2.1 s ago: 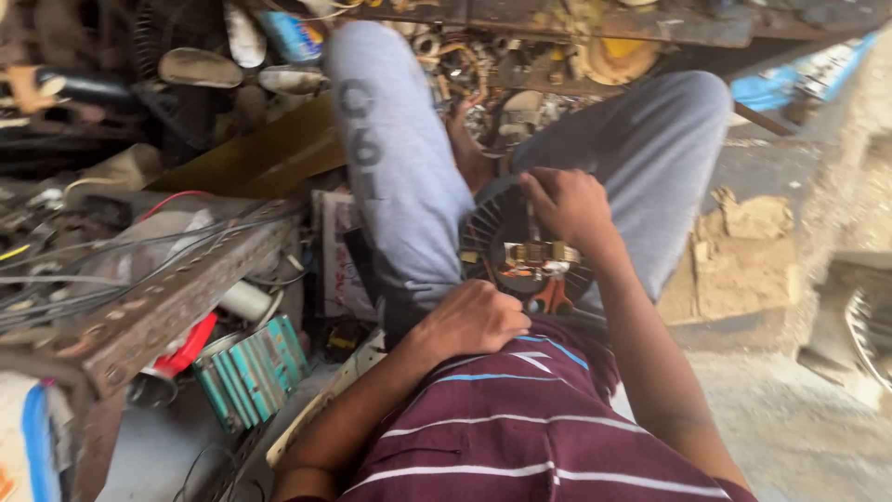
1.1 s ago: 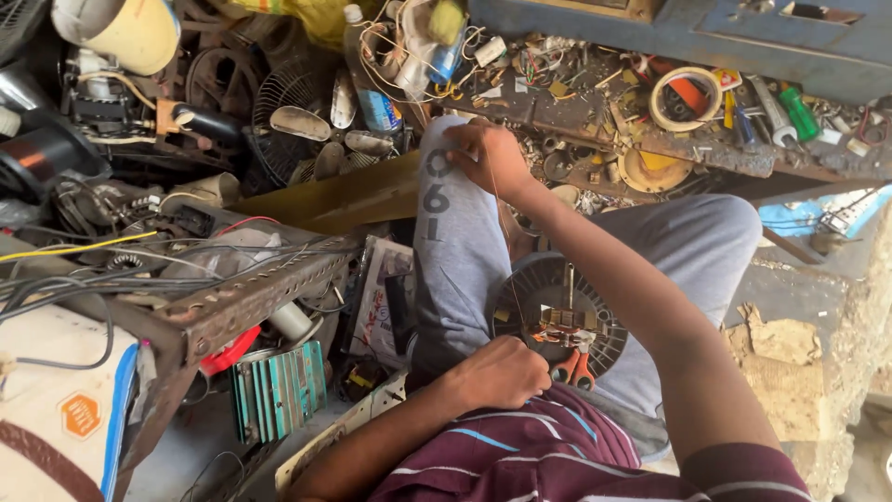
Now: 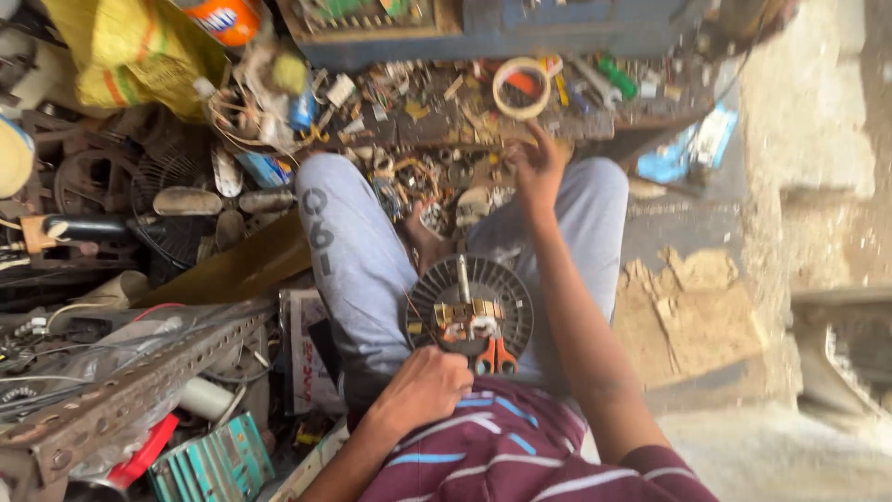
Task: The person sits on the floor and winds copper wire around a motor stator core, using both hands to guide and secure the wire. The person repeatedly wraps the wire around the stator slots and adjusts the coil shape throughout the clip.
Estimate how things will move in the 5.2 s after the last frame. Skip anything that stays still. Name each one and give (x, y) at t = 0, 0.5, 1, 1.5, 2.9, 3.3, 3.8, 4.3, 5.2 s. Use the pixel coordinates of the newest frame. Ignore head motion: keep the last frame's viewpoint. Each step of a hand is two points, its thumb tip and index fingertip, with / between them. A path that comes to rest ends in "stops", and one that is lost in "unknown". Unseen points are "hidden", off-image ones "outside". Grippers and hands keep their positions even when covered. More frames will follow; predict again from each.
motor stator core with metal shaft: (467, 312) (467, 308) (487, 308) (466, 304) (457, 305) (467, 305) (466, 303) (468, 304) (472, 310)
thin copper wire: (422, 321) (413, 326) hidden hidden hidden (412, 300) (418, 282) hidden hidden
left hand: (468, 387)/(463, 386) (449, 381)/(439, 391) (455, 306)/(450, 310) (443, 251)/(433, 249) (449, 357)/(442, 359) (450, 381)/(440, 378) (449, 377)/(439, 386) (483, 260)/(470, 248) (428, 260)/(410, 252)
right hand: (514, 143)/(515, 131) (475, 354)/(456, 334) (471, 338)/(475, 340) (490, 296)/(478, 288) (467, 305)/(458, 287) (461, 351)/(458, 335) (466, 353)/(456, 335) (472, 328)/(479, 326) (492, 296)/(507, 286)

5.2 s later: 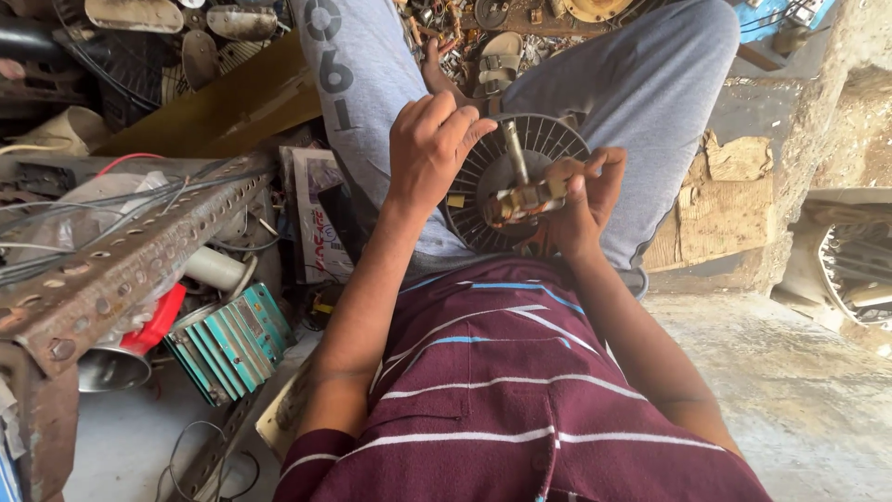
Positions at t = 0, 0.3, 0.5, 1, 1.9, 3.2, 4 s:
left hand: (498, 127)/(471, 114) (492, 121)/(466, 111) (489, 122)/(461, 113) (515, 281)/(505, 287) (530, 122)/(517, 123) (509, 273)/(506, 276) (497, 171)/(477, 174)
right hand: (573, 182)/(588, 170) (577, 166)/(552, 157) (575, 136)/(528, 161) (536, 249)/(524, 230) (581, 185)/(584, 180) (534, 256)/(522, 232) (559, 141)/(535, 163)

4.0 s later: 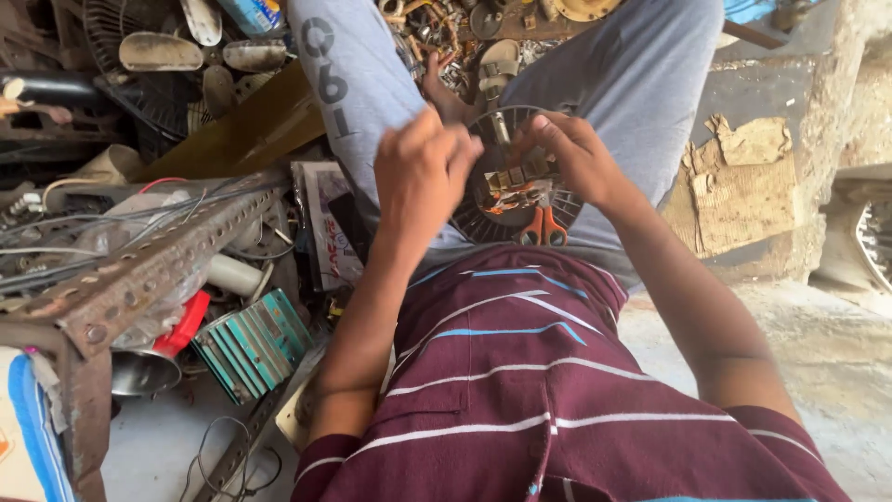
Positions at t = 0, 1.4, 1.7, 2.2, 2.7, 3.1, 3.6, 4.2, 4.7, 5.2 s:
motor stator core with metal shaft: (516, 176) (516, 173) (539, 178) (516, 169) (534, 173) (518, 169) (512, 170) (539, 164) (515, 169) (534, 168)
left hand: (478, 150)/(459, 154) (510, 251)/(504, 250) (527, 158)/(521, 164) (470, 157)/(454, 164) (516, 208)/(514, 209) (527, 134)/(508, 131) (474, 131)/(457, 138) (517, 195)/(515, 191) (477, 150)/(463, 160) (517, 202)/(514, 203)
right hand: (536, 116)/(517, 141) (530, 214)/(518, 198) (530, 205)/(533, 200) (540, 100)/(515, 141) (532, 215)/(534, 204) (531, 198)/(525, 197) (538, 118)/(517, 145) (531, 214)/(532, 206) (536, 107)/(516, 143) (526, 217)/(529, 204)

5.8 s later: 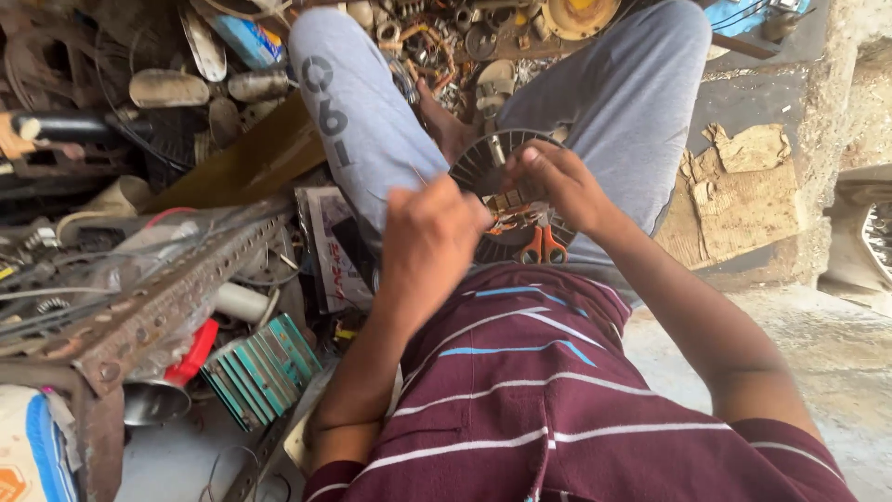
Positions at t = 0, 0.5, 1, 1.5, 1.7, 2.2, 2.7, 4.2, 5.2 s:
motor stator core with metal shaft: (511, 201) (543, 195) (513, 207) (517, 198) (515, 199) (509, 201) (524, 201) (518, 195) (521, 190)
thin copper wire: (426, 181) (436, 187) (445, 192) (455, 198) hidden hidden hidden hidden hidden
left hand: (484, 219)/(473, 227) (527, 216)/(522, 216) (474, 171)/(461, 176) (501, 257)/(501, 261) (532, 159)/(526, 166) (505, 137)/(488, 135) (541, 175)/(523, 166) (530, 136)/(517, 139) (524, 140)/(514, 143)
right hand: (529, 150)/(510, 173) (529, 230)/(534, 227) (528, 151)/(511, 179) (524, 257)/(517, 242) (527, 228)/(533, 217) (510, 177)/(506, 150) (537, 236)/(542, 235) (545, 194)/(554, 195) (535, 210)/(541, 204)

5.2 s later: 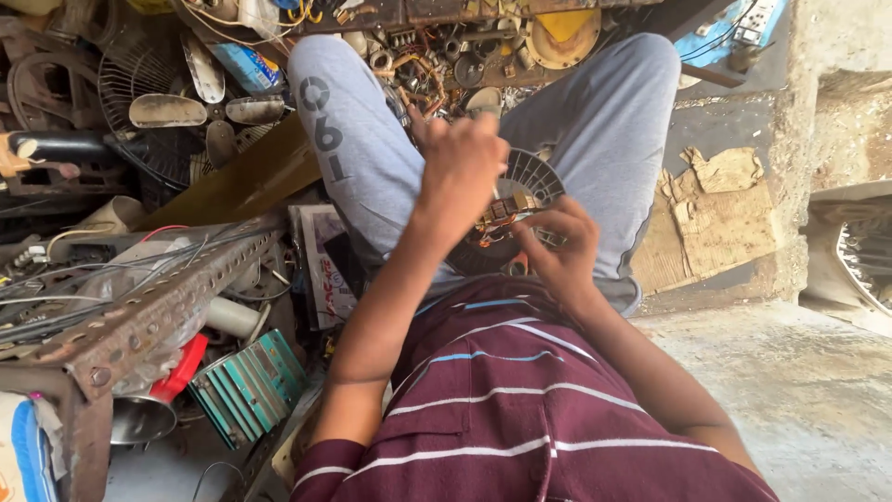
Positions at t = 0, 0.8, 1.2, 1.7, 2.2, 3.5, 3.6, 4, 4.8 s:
left hand: (509, 161)/(500, 164) (517, 287)/(515, 289) (513, 249)/(513, 247) (501, 157)/(482, 150) (494, 263)/(489, 269) (495, 274)/(495, 276) (484, 256)/(482, 254) (493, 264)/(493, 261) (525, 228)/(515, 236)
right hand: (521, 226)/(527, 221) (516, 274)/(514, 259) (508, 257)/(515, 240) (528, 220)/(535, 221) (521, 186)/(515, 182) (510, 266)/(508, 248) (516, 250)/(523, 230) (493, 184)/(487, 201) (516, 255)/(532, 235)

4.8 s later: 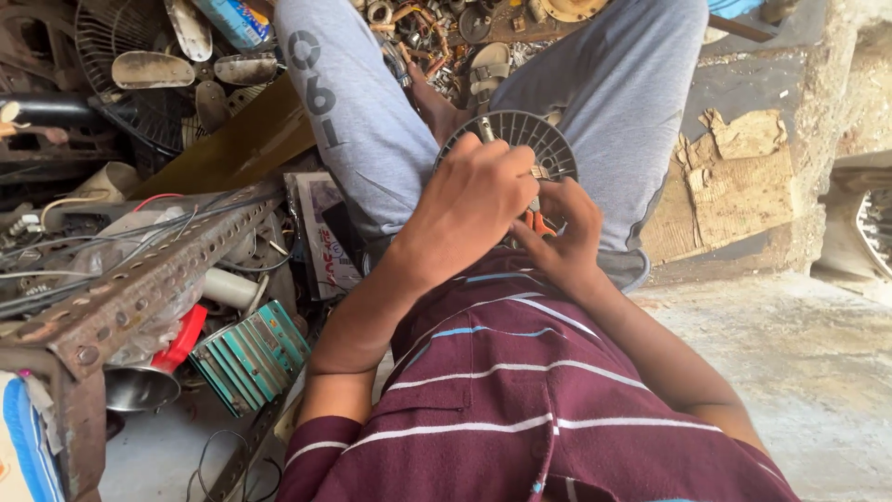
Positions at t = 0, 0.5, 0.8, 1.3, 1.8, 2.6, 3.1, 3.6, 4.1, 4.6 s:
motor stator core with metal shaft: (506, 177) (512, 175) (502, 180) (506, 176) (504, 179) (528, 175) (501, 179) (506, 173) (507, 178) (500, 181)
left hand: (525, 193)/(514, 202) (528, 143)/(510, 146) (494, 126)/(482, 123) (495, 242)/(495, 244) (500, 112)/(488, 109) (507, 199)/(507, 197) (467, 135)/(456, 136) (490, 244)/(488, 252) (512, 106)/(499, 106) (505, 255)/(506, 231)
right hand: (515, 220)/(533, 199) (517, 194)/(527, 195) (532, 167)/(529, 163) (507, 201)/(528, 188) (544, 172)/(551, 175) (515, 225)/(519, 216) (522, 144)/(502, 163) (509, 230)/(495, 211) (530, 185)/(541, 182) (524, 168)/(530, 154)

